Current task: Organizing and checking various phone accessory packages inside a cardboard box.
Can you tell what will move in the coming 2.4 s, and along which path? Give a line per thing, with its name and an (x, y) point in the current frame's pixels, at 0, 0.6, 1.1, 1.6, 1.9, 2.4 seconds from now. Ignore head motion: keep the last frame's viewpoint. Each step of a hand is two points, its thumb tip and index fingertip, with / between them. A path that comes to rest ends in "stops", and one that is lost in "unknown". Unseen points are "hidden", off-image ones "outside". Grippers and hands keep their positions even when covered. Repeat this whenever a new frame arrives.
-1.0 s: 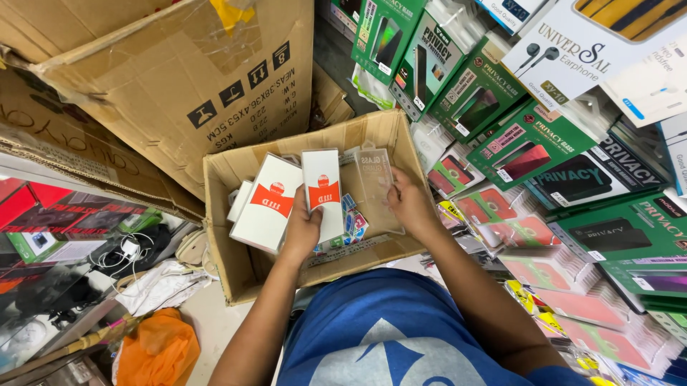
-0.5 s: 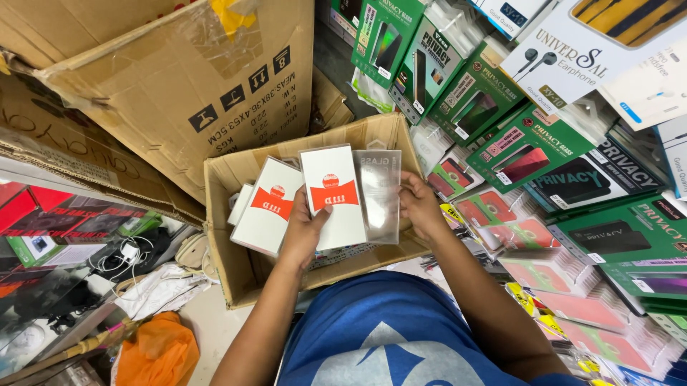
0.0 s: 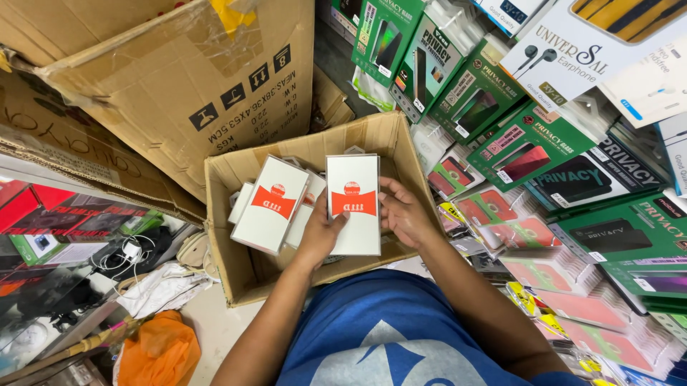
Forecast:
white and orange 111D screen protector pack: (353, 204) (277, 194) (270, 197) (272, 197) (265, 198) (265, 198)
left hand: (349, 213)/(335, 184) (267, 204)/(249, 163) (257, 210)/(241, 173) (262, 210)/(243, 173) (246, 223)/(205, 205) (226, 234)/(243, 229)
right hand: (381, 195)/(373, 184) (310, 195)/(307, 177) (311, 207)/(310, 195) (308, 219)/(318, 207) (311, 213)/(319, 201) (321, 171)/(331, 167)

